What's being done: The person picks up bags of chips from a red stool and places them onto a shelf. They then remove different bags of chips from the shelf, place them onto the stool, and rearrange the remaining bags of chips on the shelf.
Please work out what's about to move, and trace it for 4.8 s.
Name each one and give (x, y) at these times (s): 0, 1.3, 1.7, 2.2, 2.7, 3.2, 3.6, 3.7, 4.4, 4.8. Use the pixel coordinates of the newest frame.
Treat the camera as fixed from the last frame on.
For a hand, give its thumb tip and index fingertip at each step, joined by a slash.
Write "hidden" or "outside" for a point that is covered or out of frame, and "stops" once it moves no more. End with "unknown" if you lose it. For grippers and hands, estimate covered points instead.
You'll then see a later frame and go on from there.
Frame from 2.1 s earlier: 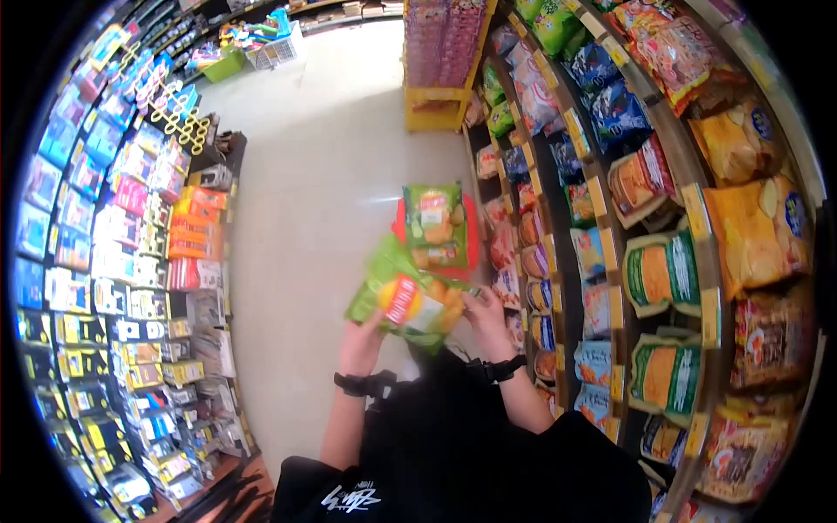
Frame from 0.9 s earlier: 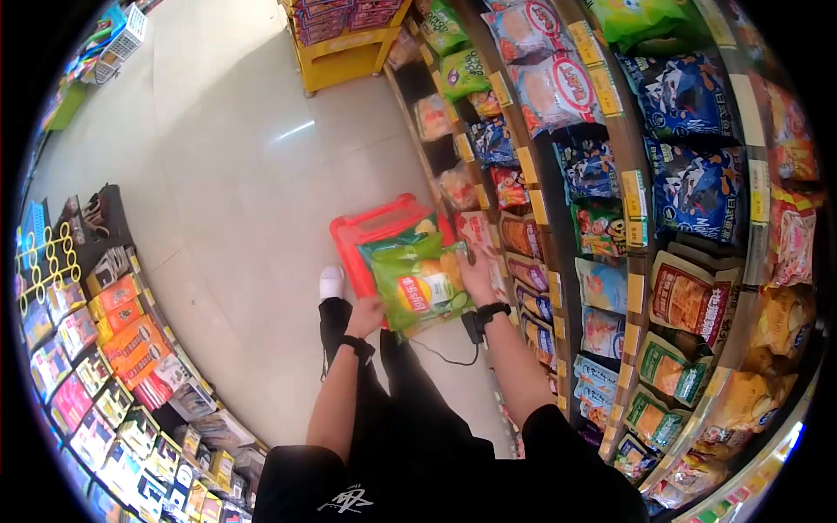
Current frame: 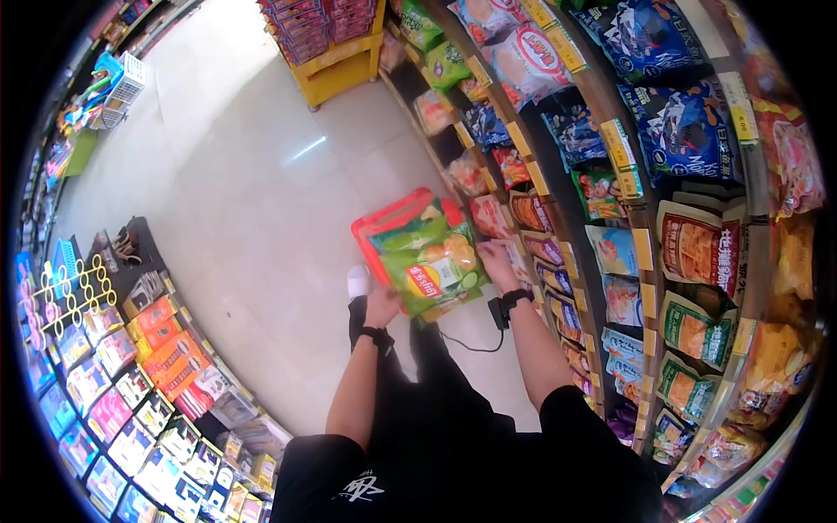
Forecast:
light green Lay's chip bag: (434, 273) (505, 408) (547, 482) outside outside (583, 503) (620, 488) (630, 484) hidden hidden
left hand: (399, 292)/(397, 286) (474, 387)/(481, 379) (503, 467)/(531, 438) (517, 514)/(523, 503) (541, 520)/(541, 510) (578, 496)/(577, 490) (612, 488)/(612, 479) (618, 483)/(619, 474) (653, 457)/(658, 451) (653, 457)/(658, 451)
right hand: (478, 242)/(477, 244) (532, 408)/(537, 405) (569, 509)/(572, 504) outside outside (581, 517)/(580, 515) (622, 496)/(621, 494) (628, 495)/(628, 491) (655, 465)/(660, 464) (654, 462)/(659, 461)

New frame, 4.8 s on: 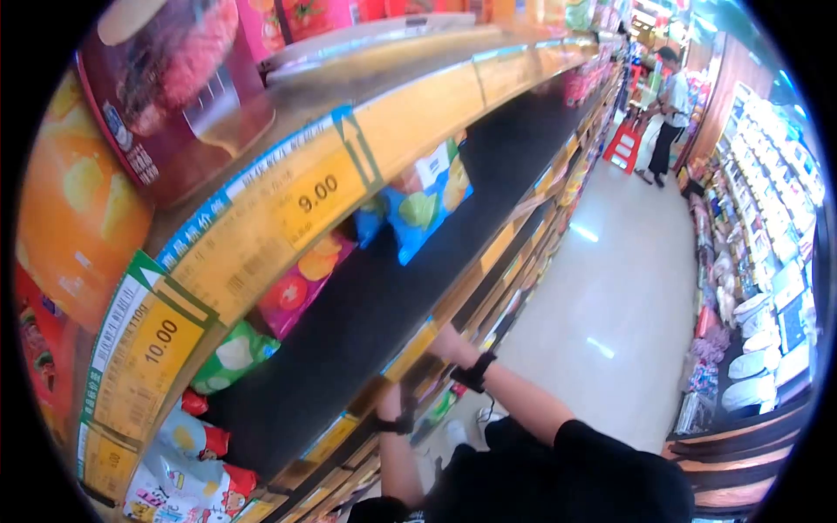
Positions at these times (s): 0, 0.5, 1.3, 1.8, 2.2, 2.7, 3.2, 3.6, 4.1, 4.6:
left hand: (392, 358)/(377, 348) (425, 455)/(420, 448) outside outside outside outside outside outside outside outside
right hand: (408, 331)/(404, 313) (492, 395)/(487, 367) outside outside outside outside outside outside outside outside

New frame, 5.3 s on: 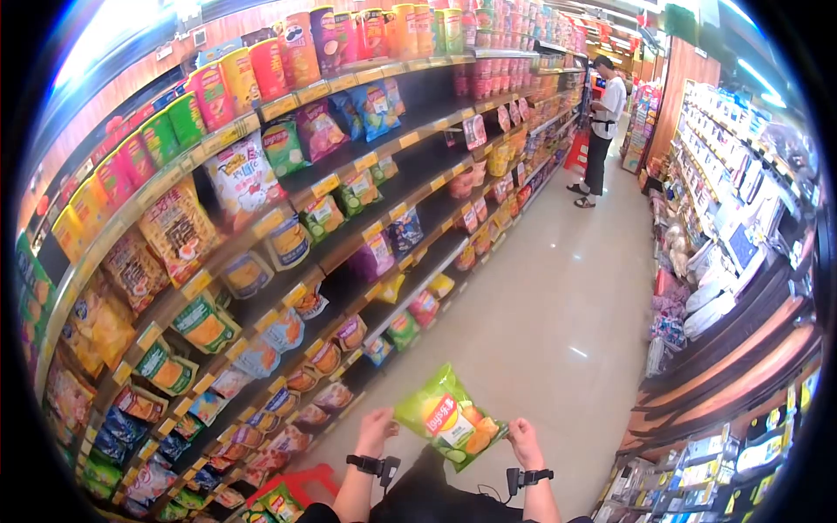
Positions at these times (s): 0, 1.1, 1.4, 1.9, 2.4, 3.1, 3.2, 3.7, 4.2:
light green Lay's chip bag: (450, 417) (436, 229) (424, 189) (410, 176) hidden hidden hidden (391, 174) (391, 174)
left hand: (390, 407)/(396, 409) (411, 232)/(410, 230) (424, 194)/(412, 186) (389, 179)/(383, 182) (390, 165)/(380, 165) (423, 193)/(413, 195) (423, 215)/(416, 218) (432, 418)/(428, 418) (427, 460)/(426, 459)
right hand: (511, 418)/(512, 425) (478, 232)/(478, 238) (461, 200)/(461, 205) (428, 171)/(428, 173) (411, 174)/(408, 174) (410, 173)/(410, 174) (411, 175)/(411, 174) (409, 262)/(404, 262) (338, 361)/(337, 363)

